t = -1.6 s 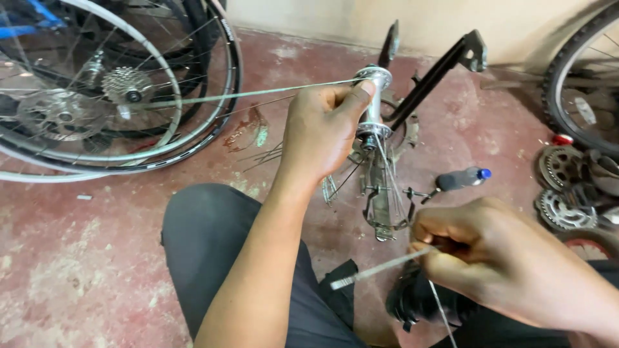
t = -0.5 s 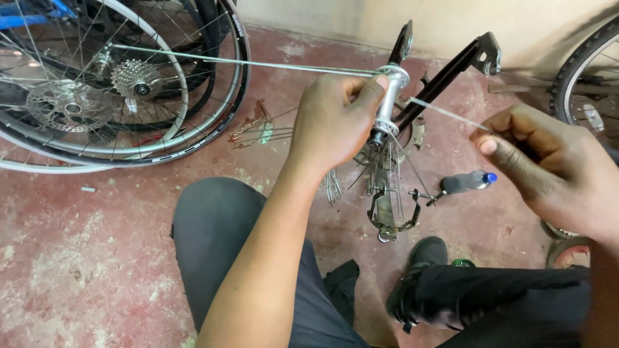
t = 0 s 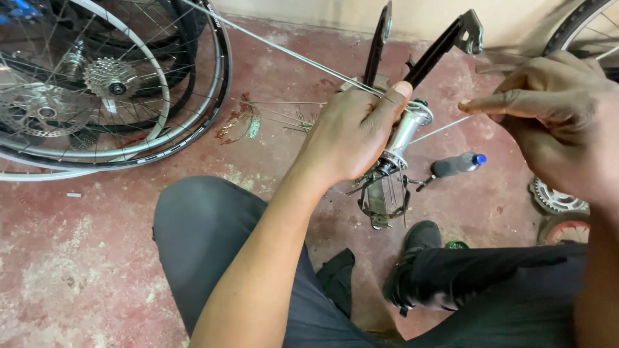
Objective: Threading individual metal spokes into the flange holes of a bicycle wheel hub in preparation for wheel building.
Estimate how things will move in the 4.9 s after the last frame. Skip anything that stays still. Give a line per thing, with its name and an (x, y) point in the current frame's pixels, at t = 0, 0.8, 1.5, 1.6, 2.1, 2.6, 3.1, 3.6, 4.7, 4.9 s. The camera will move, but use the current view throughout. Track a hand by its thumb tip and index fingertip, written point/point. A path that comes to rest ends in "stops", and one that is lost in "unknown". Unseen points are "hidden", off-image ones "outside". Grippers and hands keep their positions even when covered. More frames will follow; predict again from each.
silver wheel hub with spokes: (404, 135) (420, 160) (422, 165) (424, 163) (430, 161) (435, 170) (422, 149) (411, 130) (373, 94) (366, 91)
thin metal spoke: (471, 116) (466, 127) (444, 133) (442, 133) (463, 102) (466, 120) (393, 190) (389, 193) (390, 210) (408, 193)
left hand: (403, 88)/(378, 143) (433, 106)/(387, 174) (437, 110)/(387, 176) (435, 110)/(386, 174) (438, 114)/(398, 179) (448, 127)/(400, 187) (429, 106)/(398, 168) (404, 88)/(380, 156) (358, 70)/(359, 118) (357, 81)/(364, 106)
right hand: (499, 117)/(471, 108) (501, 126)/(472, 123) (461, 149)/(440, 139) (464, 144)/(444, 127) (505, 81)/(504, 46) (532, 51)/(534, 26) (444, 129)/(447, 64) (406, 171)/(421, 184) (401, 233)/(414, 243) (421, 212)/(430, 222)

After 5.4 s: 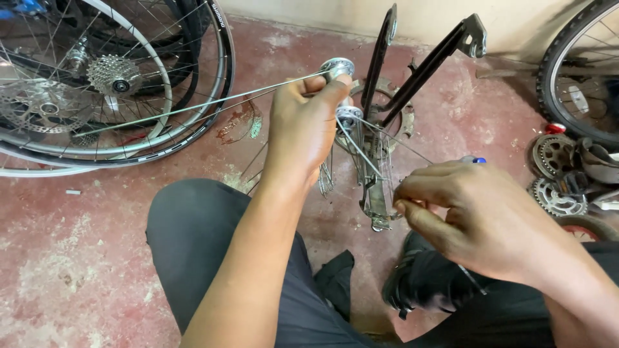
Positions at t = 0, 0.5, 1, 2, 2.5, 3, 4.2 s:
silver wheel hub with spokes: (342, 92) (302, 86) (299, 78) (300, 58) (312, 56) (313, 57) (312, 74)
thin metal spoke: (395, 193) (377, 199) (370, 189) (370, 183) (382, 196) (387, 199) (365, 203)
left hand: (340, 84)/(331, 84) (304, 67)/(310, 68) (300, 59)/(291, 46) (318, 53)/outside (334, 56)/outside (334, 56)/outside (305, 59)/(282, 25)
right hand: (410, 213)/(412, 221) (390, 214)/(388, 226) (383, 205)/(378, 220) (370, 188)/(368, 208) (382, 197)/(374, 219) (388, 199)/(378, 221) (366, 211)/(364, 226)

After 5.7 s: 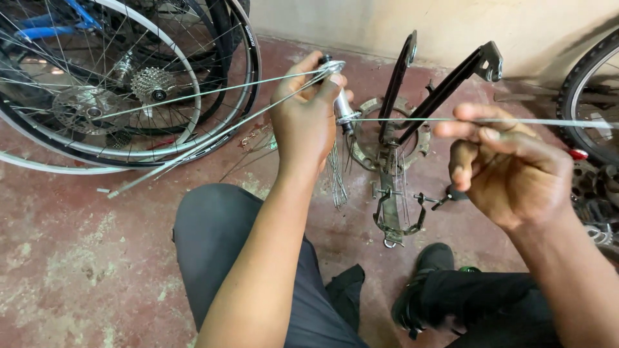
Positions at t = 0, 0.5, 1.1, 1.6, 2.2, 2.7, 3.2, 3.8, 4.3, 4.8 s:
silver wheel hub with spokes: (339, 97) (346, 109) (353, 115) (362, 122) (369, 131) (377, 129) (391, 125) (408, 134) (439, 128) (466, 115)
thin metal spoke: (469, 120) (434, 140) (417, 148) (393, 154) hidden hidden hidden hidden hidden hidden
left hand: (335, 84)/(319, 55) (342, 93)/(331, 68) (351, 99)/(338, 77) (362, 100)/(344, 71) (370, 109)/(340, 85) (389, 96)/(354, 46) (410, 119)/(383, 54) (440, 144)/(436, 86) (400, 94)/(389, 83) (441, 137)/(438, 116)
right hand: (485, 135)/(462, 116) (438, 130)/(406, 162) (394, 188)/(390, 195) (402, 176)/(399, 174) (374, 181)/(378, 162) (380, 174)/(387, 165) (403, 150)/(406, 114) (412, 151)/(396, 131) (457, 100)/(434, 99) (502, 83)/(457, 81)

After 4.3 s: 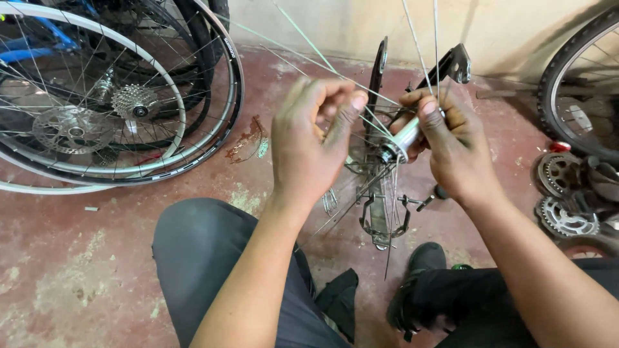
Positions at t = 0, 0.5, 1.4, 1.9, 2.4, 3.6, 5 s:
silver wheel hub with spokes: (410, 131) (431, 118) (357, 92) (345, 91) (342, 97) (348, 114) (371, 142)
left hand: (365, 102)/(354, 92) (407, 141)/(406, 121) (350, 87)/(362, 125) (319, 78)/(350, 72) (313, 75)/(344, 79) (339, 87)/(326, 128) (387, 115)/(395, 114)
right hand: (424, 103)/(404, 103) (463, 86)/(423, 85) (434, 95)/(378, 134) (370, 177)/(373, 173) (389, 168)/(389, 174) (426, 159)/(414, 145) (383, 170)/(382, 158)

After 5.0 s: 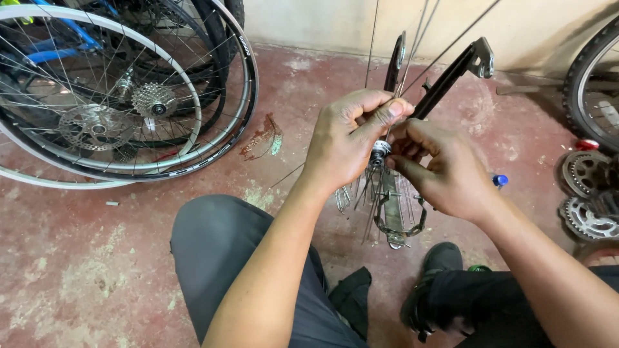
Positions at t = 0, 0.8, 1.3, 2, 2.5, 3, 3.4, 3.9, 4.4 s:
silver wheel hub with spokes: (382, 137) (377, 141) (377, 142) (378, 144) (378, 146) (381, 150) (385, 132) (394, 104) (405, 96)
left hand: (399, 110)/(407, 109) (393, 96)/(403, 88) (398, 98)/(406, 91) (400, 103)/(409, 98) (406, 99)/(410, 97) (410, 104)/(416, 103) (392, 89)/(411, 77) (360, 76)/(370, 81) (409, 120)/(394, 110)
right hand: (395, 166)/(393, 154) (392, 166)/(384, 152) (392, 167)/(383, 151) (393, 168)/(384, 155) (385, 171)/(381, 159) (383, 169)/(382, 157) (396, 147)/(396, 135) (415, 127)/(418, 117) (422, 123)/(429, 112)

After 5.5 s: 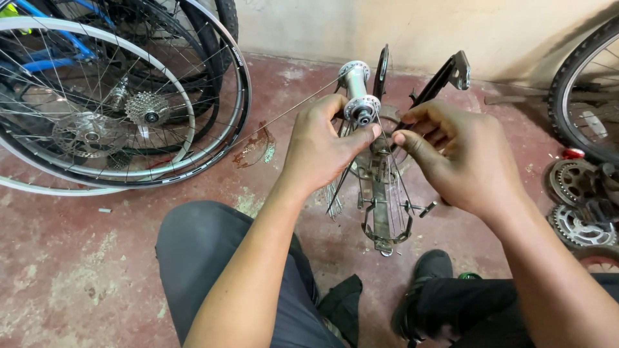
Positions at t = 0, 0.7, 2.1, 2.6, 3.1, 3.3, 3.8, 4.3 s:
silver wheel hub with spokes: (358, 92) (368, 98) (388, 104) (383, 107) (386, 104) (386, 106) (374, 98) (356, 95)
thin metal spoke: hidden hidden hidden hidden hidden hidden (386, 183) (490, 151)
left hand: (373, 132)/(360, 120) (378, 138)/(365, 125) (389, 139)/(379, 129) (388, 139)/(376, 129) (385, 137)/(377, 127) (388, 137)/(377, 129) (373, 134)/(367, 120) (356, 138)/(345, 123)
right hand: (399, 141)/(409, 127) (390, 144)/(387, 136) (425, 106)/(422, 113) (403, 178)/(401, 180) (383, 191)/(394, 191) (381, 191)/(393, 194) (386, 191)/(388, 195) (509, 119)/(516, 120)

